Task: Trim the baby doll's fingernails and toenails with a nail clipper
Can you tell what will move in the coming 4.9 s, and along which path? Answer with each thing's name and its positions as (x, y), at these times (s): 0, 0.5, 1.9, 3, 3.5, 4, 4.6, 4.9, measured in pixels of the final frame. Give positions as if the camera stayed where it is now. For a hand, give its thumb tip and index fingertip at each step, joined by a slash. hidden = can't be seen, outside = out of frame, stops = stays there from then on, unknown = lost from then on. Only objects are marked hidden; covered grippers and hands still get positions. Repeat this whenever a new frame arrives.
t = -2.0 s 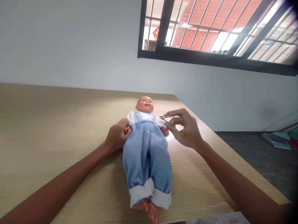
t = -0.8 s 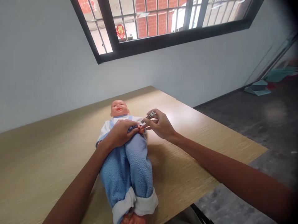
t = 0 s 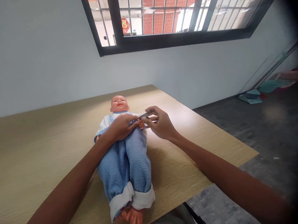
right hand: (141, 118)/(146, 112) (139, 122)/(141, 113) (144, 115)/(147, 109) (140, 124)/(140, 121) (140, 122)/(140, 120) (137, 121)/(138, 116) (144, 113)/(149, 109) (143, 118)/(148, 113)

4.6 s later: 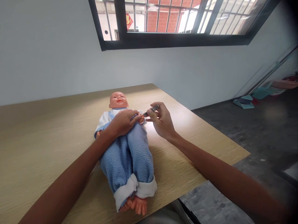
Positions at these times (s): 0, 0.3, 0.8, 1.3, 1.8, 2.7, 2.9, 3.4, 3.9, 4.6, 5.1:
metal nail clipper: (151, 111) (152, 113) (151, 113) (148, 116) (144, 120) (152, 114) (151, 117) (148, 118) (147, 118) (142, 121) (141, 120)
right hand: (147, 110)/(151, 107) (145, 114)/(150, 111) (147, 115)/(152, 111) (143, 121)/(147, 115) (144, 123)/(141, 120) (146, 117)/(151, 112) (145, 122)/(151, 116) (144, 122)/(147, 116) (142, 123)/(145, 116) (141, 125)/(140, 119) (139, 123)/(138, 119)

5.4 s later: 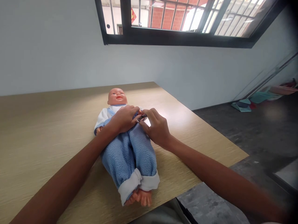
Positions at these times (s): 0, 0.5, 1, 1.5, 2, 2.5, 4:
metal nail clipper: (143, 117) (150, 117) (151, 116) (150, 117) (150, 116) (152, 114) (172, 190)
left hand: (142, 114)/(139, 115) (143, 114)/(139, 115) (144, 116)/(139, 115) (144, 115)/(140, 114) (144, 116)/(140, 114) (145, 116)/(140, 115) (146, 190)/(149, 179)
right hand: (141, 118)/(140, 114) (144, 121)/(148, 113) (146, 122)/(149, 114) (145, 122)/(148, 114) (146, 120)/(149, 114) (146, 116)/(150, 112) (169, 213)/(179, 183)

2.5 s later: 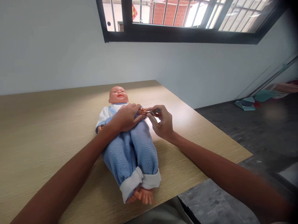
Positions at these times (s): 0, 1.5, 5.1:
metal nail clipper: (153, 112) (174, 189) (140, 195)
baby doll in blue overalls: (128, 136) (125, 134) (117, 135)
left hand: (147, 114)/(142, 113) (147, 188)/(150, 177) (136, 189)/(141, 156)
right hand: (148, 115)/(151, 111) (171, 212)/(181, 182) (137, 216)/(147, 189)

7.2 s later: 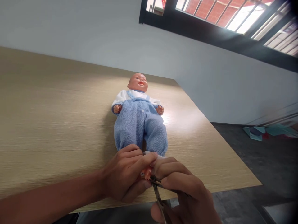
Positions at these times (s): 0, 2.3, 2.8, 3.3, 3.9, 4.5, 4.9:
metal nail clipper: (160, 193) hidden (133, 201) (163, 164) (155, 170) (141, 164) (136, 168)
left hand: (152, 183)/(161, 158) (149, 177)/(162, 156) (146, 169)/(162, 152) (148, 173)/(150, 173) (145, 171)/(150, 173) (147, 172)/(146, 173) (144, 174)/(143, 174)

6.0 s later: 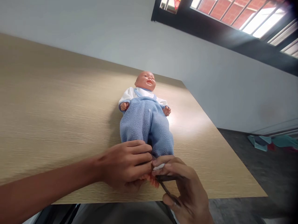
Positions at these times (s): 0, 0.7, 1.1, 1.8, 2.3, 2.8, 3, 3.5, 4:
metal nail clipper: (168, 185) (167, 182) (165, 187) (156, 193) (151, 191) (164, 172) (166, 173) (151, 184) (147, 184)
left hand: (146, 173)/(151, 168) (154, 180)/(147, 163) (155, 180)/(155, 161) (152, 170)/(147, 160) (151, 164)/(147, 161) (153, 168)/(148, 153) (149, 165)/(150, 153) (146, 158)/(150, 153) (146, 157)/(148, 153)
right hand: (165, 195)/(166, 168) (167, 197)/(172, 170) (167, 197)/(172, 175) (156, 197)/(154, 191) (159, 206)/(144, 204) (163, 180)/(167, 161) (166, 181)/(170, 162) (151, 185)/(153, 200) (147, 184)/(143, 200)

